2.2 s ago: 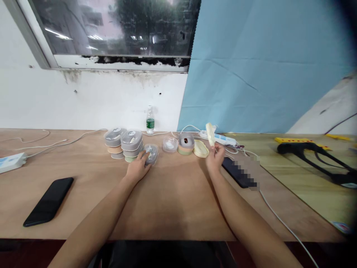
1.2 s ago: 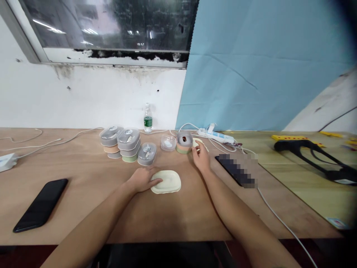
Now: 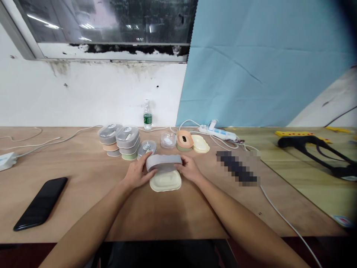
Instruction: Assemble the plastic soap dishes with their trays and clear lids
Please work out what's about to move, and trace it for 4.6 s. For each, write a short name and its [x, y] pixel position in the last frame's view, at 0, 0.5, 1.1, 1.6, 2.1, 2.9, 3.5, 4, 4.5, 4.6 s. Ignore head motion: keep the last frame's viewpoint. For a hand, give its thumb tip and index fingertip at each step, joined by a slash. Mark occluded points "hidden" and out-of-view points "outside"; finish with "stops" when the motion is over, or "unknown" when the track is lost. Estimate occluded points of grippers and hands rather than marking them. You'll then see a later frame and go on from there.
gray soap dish body: [164, 162] [167, 176] [165, 176] [164, 176] [164, 176] [164, 176] [163, 176] [164, 176] [163, 167] [157, 156]
clear lid with round sticker: [168, 139] [168, 139] [168, 139] [168, 140] [171, 143] [163, 172] [162, 171] [163, 171] [162, 163] [156, 152]
left hand: [155, 170]/[150, 151] [158, 173]/[156, 167] [156, 168]/[158, 166] [155, 166]/[157, 167] [152, 164]/[152, 158] [153, 167]/[154, 161] [153, 173]/[154, 163] [156, 190]/[159, 162] [154, 180]/[155, 154] [153, 172]/[148, 148]
right hand: [173, 164]/[175, 164] [172, 166]/[184, 175] [170, 164]/[180, 168] [169, 148]/[168, 144] [179, 156]/[181, 152] [172, 165]/[183, 175] [172, 165]/[180, 173] [178, 156]/[181, 165] stops

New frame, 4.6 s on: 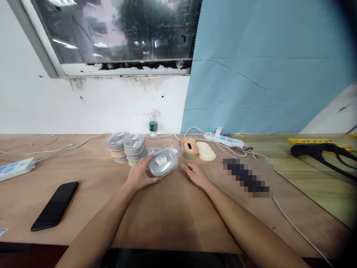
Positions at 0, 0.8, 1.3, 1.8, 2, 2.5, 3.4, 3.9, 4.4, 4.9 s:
gray soap dish body: [163, 164] [154, 157] [153, 155] stops
clear lid with round sticker: [162, 160] [153, 154] [152, 151] stops
cream plastic tray: [206, 151] [206, 151] [206, 151] [206, 151] [205, 150] [205, 140] [181, 177] [178, 180] [174, 183] [174, 190]
peach soap dish body: [190, 146] [190, 146] [190, 146] [190, 146] [190, 146] [190, 146] [190, 147] [192, 148] [182, 159] [174, 173]
left hand: [159, 180]/[153, 155] [156, 168]/[147, 152] [152, 165]/[150, 154] [159, 175]/[160, 166] [166, 186]/[167, 179] [165, 185]/[165, 174] [166, 188]/[163, 177] [172, 193]/[169, 185] [166, 184]/[161, 183] [160, 175]/[158, 160]
right hand: [182, 165]/[186, 174] [179, 170]/[185, 177] [185, 163]/[186, 167] [203, 157]/[206, 152] [204, 158]/[205, 155] [210, 153]/[210, 151] [194, 157]/[195, 154] [194, 157]/[197, 154] [194, 159]/[192, 164] [183, 166]/[189, 180]

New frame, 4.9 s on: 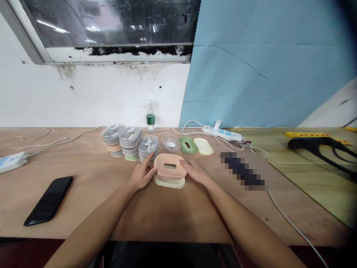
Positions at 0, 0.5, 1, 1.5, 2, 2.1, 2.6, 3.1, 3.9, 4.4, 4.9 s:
peach soap dish body: [170, 167] [170, 175] [169, 176] stops
clear lid with round sticker: [171, 144] [171, 144] [171, 144] [176, 144] [165, 162] [167, 163] [170, 170] [169, 172] stops
left hand: [156, 168]/[155, 153] [157, 171]/[159, 170] [157, 171]/[157, 167] [159, 172]/[158, 168] [155, 166]/[153, 154] [156, 167]/[154, 157] [160, 175]/[154, 173] [159, 180]/[155, 170] [160, 185]/[161, 163] stops
right hand: [180, 160]/[185, 173] [177, 168]/[188, 177] [175, 153]/[173, 147] [184, 152]/[188, 149] [177, 162]/[183, 168] [178, 160]/[185, 169] [178, 164]/[188, 173] [176, 169]/[187, 172] [178, 175]/[188, 172] [178, 173]/[188, 171] [177, 177]/[188, 172]

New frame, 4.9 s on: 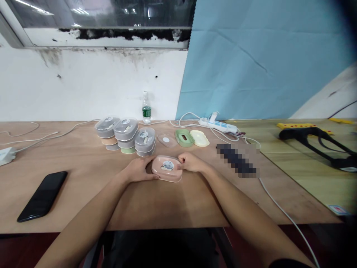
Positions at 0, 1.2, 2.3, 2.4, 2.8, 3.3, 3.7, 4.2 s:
peach soap dish body: [167, 170] [164, 161] [146, 138] [145, 137] [144, 133] stops
clear lid with round sticker: [168, 165] [166, 157] [146, 133] [145, 132] [142, 128] stops
left hand: [157, 178]/[158, 156] [157, 172]/[158, 153] [143, 151]/[135, 135] [144, 150]/[135, 135] [146, 144]/[134, 131] [143, 144]/[133, 130] [147, 155]/[143, 142] [158, 170]/[160, 164]
right hand: [174, 169]/[185, 164] [178, 154]/[181, 163] [172, 158]/[176, 162] [172, 158]/[176, 162] [171, 158]/[175, 161] [172, 157]/[175, 160] [192, 141]/[193, 138] [193, 145]/[195, 143]

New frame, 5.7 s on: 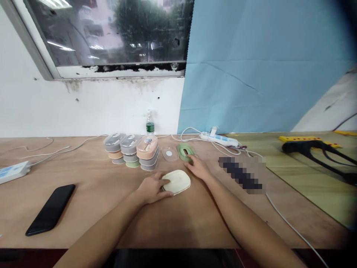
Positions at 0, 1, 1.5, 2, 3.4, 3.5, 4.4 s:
cream plastic tray: [176, 182] [171, 188] [171, 188] hidden hidden hidden hidden
green soap dish body: [186, 152] [171, 174] [169, 177] stops
clear lid with round sticker: [169, 153] [169, 153] [169, 153] [169, 153] [167, 170] [168, 171] [166, 174]
left hand: [171, 192]/[171, 179] [162, 187]/[157, 160] [159, 188]/[160, 169] unknown
right hand: [186, 163]/[186, 155] [182, 161]/[180, 164] [176, 168]/[185, 176] [177, 160]/[176, 157] [178, 163]/[173, 163] [177, 165]/[174, 169] [175, 170]/[172, 172]

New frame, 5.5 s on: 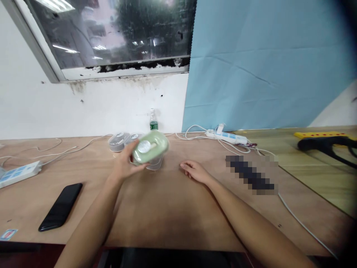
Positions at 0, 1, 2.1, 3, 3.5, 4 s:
peach soap dish body: [151, 147] [151, 147] [151, 147] [152, 144] [182, 158] [179, 160]
clear lid with round sticker: [151, 141] [151, 141] [151, 141] [152, 138] [183, 153] [180, 155]
green soap dish body: [150, 148] [118, 136] stops
clear lid with round sticker: [147, 146] [116, 132] stops
left hand: [147, 164]/[137, 140] [118, 138]/[100, 130] [155, 177]/[154, 173] [165, 173]/[161, 164] [164, 174]/[161, 167] [161, 179]/[160, 170]
right hand: [181, 165]/[180, 167] [180, 168]/[179, 167] [179, 170]/[178, 168] [150, 150]/[154, 136] [182, 165]/[185, 151] [181, 168]/[181, 155]

